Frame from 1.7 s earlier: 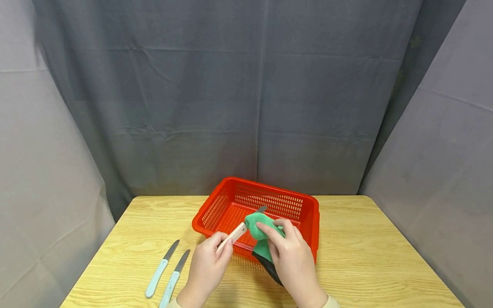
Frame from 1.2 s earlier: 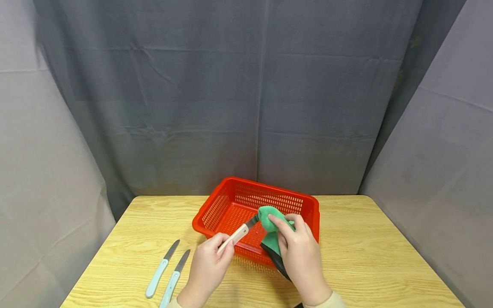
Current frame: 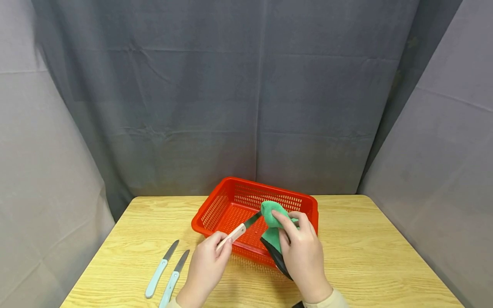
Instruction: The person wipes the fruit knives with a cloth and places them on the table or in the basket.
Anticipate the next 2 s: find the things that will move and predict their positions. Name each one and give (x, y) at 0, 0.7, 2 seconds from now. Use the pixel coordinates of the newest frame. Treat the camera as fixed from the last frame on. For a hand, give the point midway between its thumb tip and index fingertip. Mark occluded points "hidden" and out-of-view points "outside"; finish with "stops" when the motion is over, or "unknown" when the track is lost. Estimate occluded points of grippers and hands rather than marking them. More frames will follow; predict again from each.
cream-handled fruit knife: (241, 229) (243, 226) (258, 228)
left hand: (239, 239) (240, 232) (258, 226)

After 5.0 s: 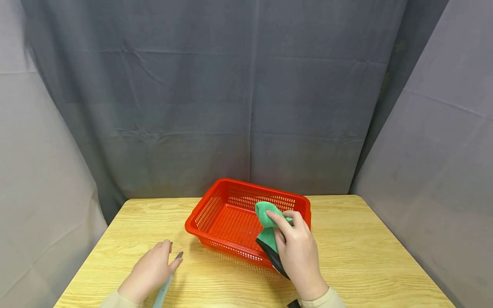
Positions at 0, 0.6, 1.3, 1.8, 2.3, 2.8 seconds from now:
light blue-handled fruit knife: (166, 283) (166, 283) (168, 279) (168, 280) (170, 268) (160, 252)
left hand: (186, 253) (178, 281) (178, 296) (176, 296) (171, 273) (158, 261)

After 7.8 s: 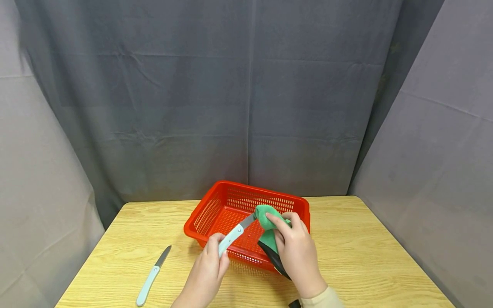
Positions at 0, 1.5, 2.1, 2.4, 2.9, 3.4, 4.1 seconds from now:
green and dark gray cloth: (269, 233) (257, 241) (258, 240) (260, 239) (264, 237) (267, 233) (259, 239)
right hand: (278, 220) (262, 230) (264, 229) (267, 227) (272, 224) (276, 222) (266, 229)

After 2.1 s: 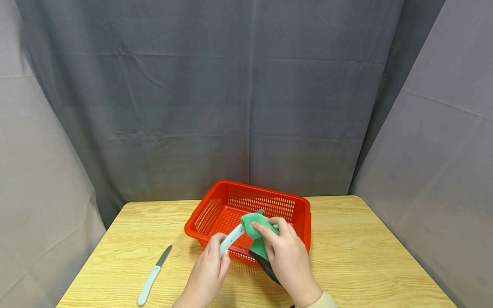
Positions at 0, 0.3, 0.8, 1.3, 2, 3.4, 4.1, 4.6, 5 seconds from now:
green and dark gray cloth: (259, 240) (261, 239) (265, 237) (268, 233) (260, 239) (258, 241) (262, 239) (265, 236) (269, 234)
right hand: (265, 229) (268, 227) (273, 224) (277, 222) (267, 229) (264, 230) (268, 228) (273, 225) (278, 222)

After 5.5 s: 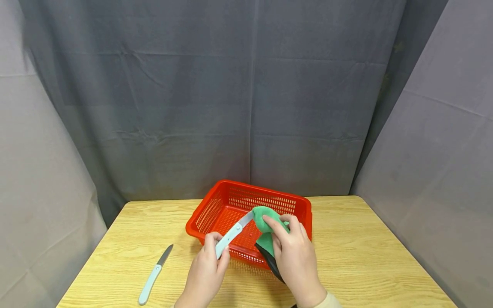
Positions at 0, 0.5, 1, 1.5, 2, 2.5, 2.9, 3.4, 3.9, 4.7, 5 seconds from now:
green and dark gray cloth: (267, 234) (262, 238) (259, 240) (260, 240) (263, 239) (267, 236) (270, 234) (276, 230) (269, 233) (258, 241) (262, 239)
right hand: (276, 223) (271, 227) (267, 230) (267, 229) (271, 227) (275, 225) (278, 223) (285, 219) (279, 222) (265, 230) (269, 228)

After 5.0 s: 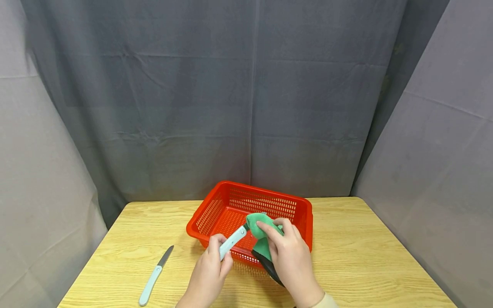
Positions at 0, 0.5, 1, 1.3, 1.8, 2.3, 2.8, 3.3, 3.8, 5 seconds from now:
green and dark gray cloth: (263, 240) (271, 235) (274, 231) (273, 231) (271, 232) (269, 233) (269, 233) (268, 234) (268, 234) (265, 237)
right hand: (270, 229) (279, 223) (283, 221) (283, 221) (281, 222) (280, 222) (279, 222) (279, 223) (277, 223) (274, 226)

